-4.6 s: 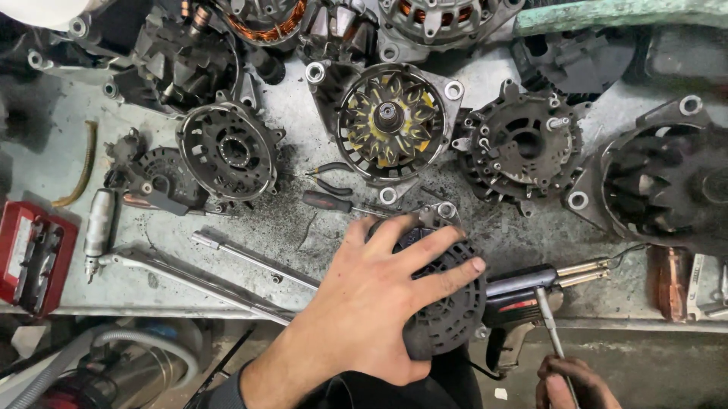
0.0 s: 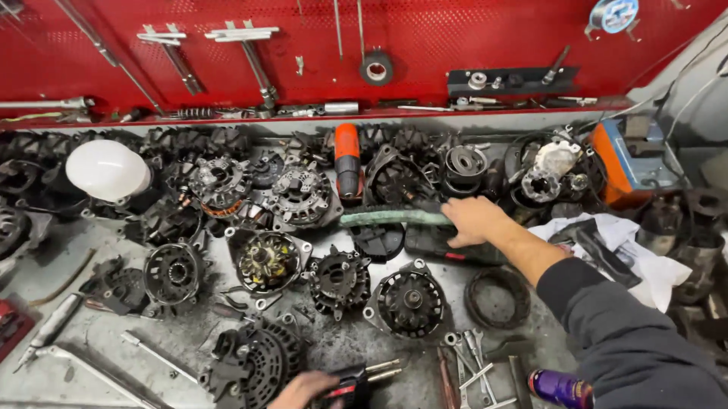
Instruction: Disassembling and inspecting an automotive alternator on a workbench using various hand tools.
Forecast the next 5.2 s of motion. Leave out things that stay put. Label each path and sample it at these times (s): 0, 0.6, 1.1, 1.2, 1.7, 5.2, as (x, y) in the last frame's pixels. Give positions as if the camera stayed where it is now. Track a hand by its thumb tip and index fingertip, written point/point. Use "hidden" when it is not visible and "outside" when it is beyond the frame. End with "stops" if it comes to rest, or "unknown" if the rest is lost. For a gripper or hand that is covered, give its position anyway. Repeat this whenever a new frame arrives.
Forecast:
long green pipe: (404, 217) (379, 190) (373, 183) (368, 183) stops
small black voltage regulator: hidden hidden hidden hidden (325, 312) (54, 392)
left hand: (348, 390)/(344, 370) (404, 278)/(397, 257) (356, 331)/(351, 309) (351, 337)/(346, 316) (299, 373)/(297, 329) unknown
right hand: (453, 244)/(452, 214) (432, 173)/(411, 153) (434, 134)/(391, 122) (437, 125)/(401, 115) (321, 327)/(293, 308) (468, 206)/(476, 214)

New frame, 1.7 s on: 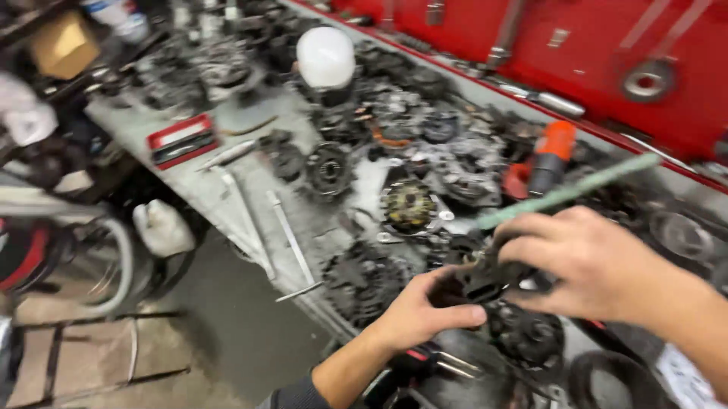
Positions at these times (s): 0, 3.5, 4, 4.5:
small black voltage regulator: (487, 278) (237, 194) stops
right hand: (518, 295)/(508, 260) (695, 279)/(696, 293) (679, 342)/(681, 346) (638, 360)/(649, 361)

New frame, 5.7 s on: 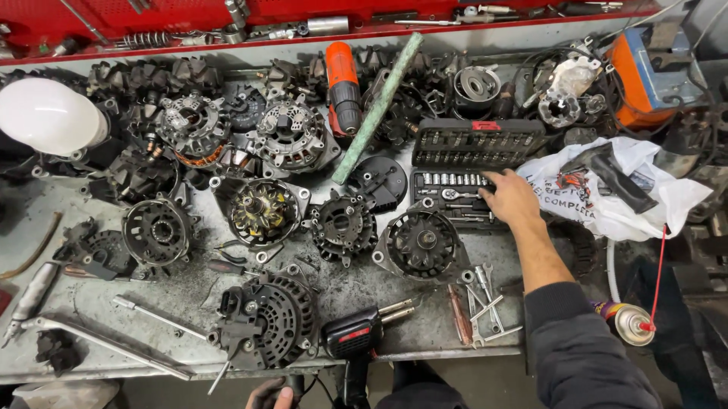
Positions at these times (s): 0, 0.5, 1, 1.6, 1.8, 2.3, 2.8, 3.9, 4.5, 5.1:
small chrome socket: hidden hidden (453, 295) (444, 393) (444, 396) (377, 400) (370, 393) (369, 381) (358, 357) (328, 407)
black-handled socket driver: hidden hidden hidden hidden hidden hidden hidden hidden (419, 362) outside
left hand: (286, 393)/(279, 383) (286, 390)/(280, 381) (379, 345)/(387, 329) (429, 387)/(438, 379) (431, 394)/(439, 368) (368, 401)/(376, 385) (362, 392)/(366, 377) (362, 384)/(369, 367) (352, 367)/(352, 347) outside
right hand: (483, 192)/(485, 174) (482, 182)/(488, 172) (466, 300)/(460, 285) (447, 397)/(449, 383) (447, 400)/(449, 383) (491, 229)/(492, 213) (476, 207)/(486, 198) (486, 211)/(496, 208) (439, 376)/(437, 353) (396, 402)/outside

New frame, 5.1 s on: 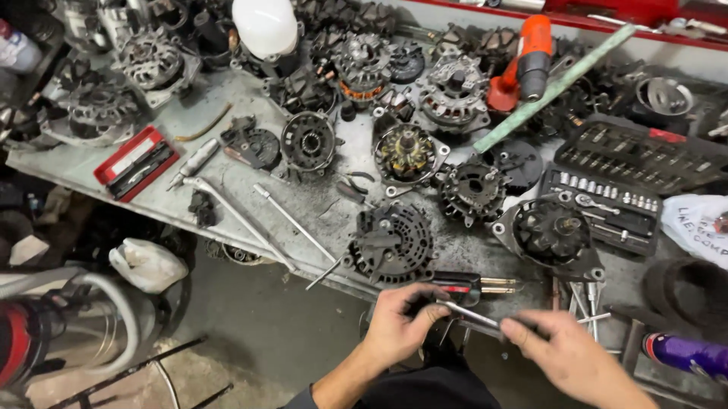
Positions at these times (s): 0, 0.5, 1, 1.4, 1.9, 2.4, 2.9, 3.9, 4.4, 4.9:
small chrome socket: (448, 304) (429, 247) hidden hidden hidden hidden hidden hidden hidden hidden
black-handled socket driver: (495, 324) (471, 224) (439, 222) (424, 230) (409, 240) (411, 243) (400, 246) (413, 239) (404, 246) (398, 252)
left hand: (443, 309)/(445, 295) (368, 267)/(356, 241) (373, 266)/(364, 255) (406, 281)/(381, 227) (424, 255)/(426, 237) (427, 248)/(430, 234) (420, 250)/(425, 238) (426, 247)/(425, 230) (415, 256)/(416, 244) (406, 263)/(410, 250)
right hand: (508, 328)/(508, 344) (475, 215)/(476, 215) (429, 223)/(431, 222) (440, 200)/(433, 237) (407, 221)/(392, 207) (622, 243)/(628, 233) (615, 239)/(632, 219) (549, 217)/(554, 193) (418, 242)/(418, 219) (427, 255)/(418, 223)

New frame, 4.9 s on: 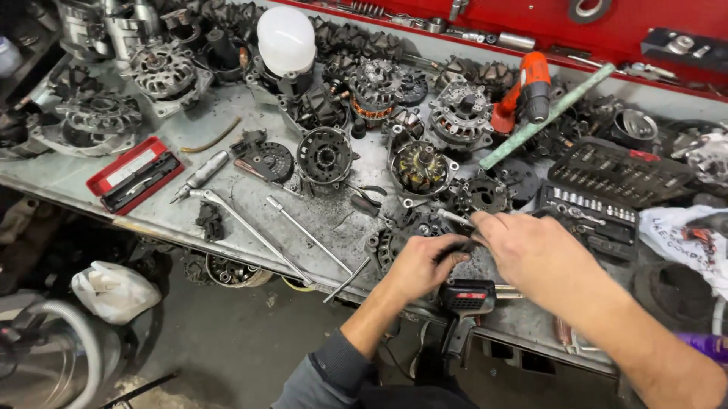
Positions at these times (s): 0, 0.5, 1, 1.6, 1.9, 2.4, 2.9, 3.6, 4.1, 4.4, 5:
alternator with black vented cover: (412, 241) (412, 241) (412, 241) (424, 242) (424, 241) (430, 237) (423, 242) (419, 245) (420, 240) (421, 234) (423, 243)
black-handled socket driver: (457, 247) (450, 255) (450, 254) (525, 236) (554, 234) (514, 204) hidden hidden hidden hidden hidden
chrome sliding T-bar handle: (457, 219) (447, 235) (451, 235) (576, 228) (577, 219) (509, 192) (450, 172) (460, 177) (469, 172) (463, 175) (448, 225)
left hand: (463, 259)/(466, 246) (459, 266)/(464, 253) (460, 266)/(465, 251) (420, 282)/(443, 225) (443, 275)/(447, 208) (466, 259)/(437, 194) (467, 241)/(428, 201) (460, 268)/(448, 211) (460, 248)/(449, 202) (457, 237)/(447, 195) (450, 278)/(444, 222)
right hand: (492, 245)/(482, 216) (485, 251)/(479, 245) (467, 247)/(478, 242) (539, 236)/(553, 229) (560, 235)/(576, 237) (516, 210)/(524, 195) (470, 202)/(471, 164) (462, 206)/(465, 186) (466, 198)/(473, 184) (463, 192)/(481, 198) (465, 214)/(472, 217)

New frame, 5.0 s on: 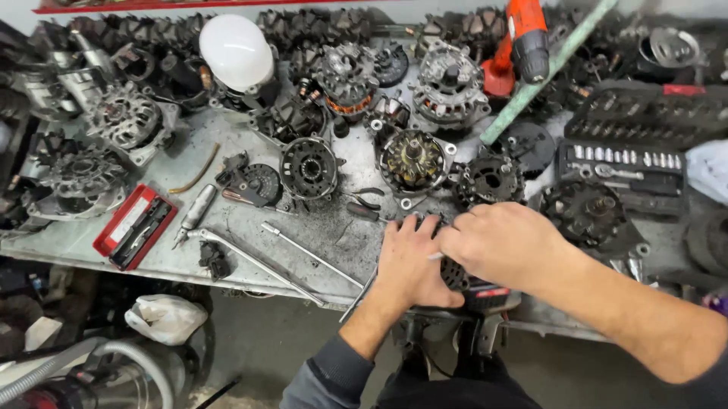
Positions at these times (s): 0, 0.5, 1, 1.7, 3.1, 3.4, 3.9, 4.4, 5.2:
alternator with black vented cover: (427, 256) (437, 249) (445, 259) (432, 258) (421, 277) stops
black-handled socket driver: hidden hidden hidden hidden hidden (455, 266) (467, 260) (463, 267) (468, 276)
chrome sliding T-bar handle: (439, 254) (512, 267) (498, 253) (484, 240) (453, 306) (476, 275) (488, 222) (510, 267) (519, 260)
left hand: (459, 299)/(444, 232) (462, 291)/(461, 223) (470, 305)/(459, 242) (449, 308)/(461, 254) (464, 279)/(466, 270) (460, 270)/(477, 247) (485, 275)/(480, 255) (481, 283)/(478, 259) (483, 292)/(483, 269)
right hand: (457, 238)/(467, 240) (510, 254)/(453, 241) (473, 200)/(482, 200) (443, 238)/(483, 233) (475, 298)/(475, 289) (471, 344)/(464, 334) (475, 210)/(535, 209) (561, 345)/(520, 316) (525, 309)/(588, 282)

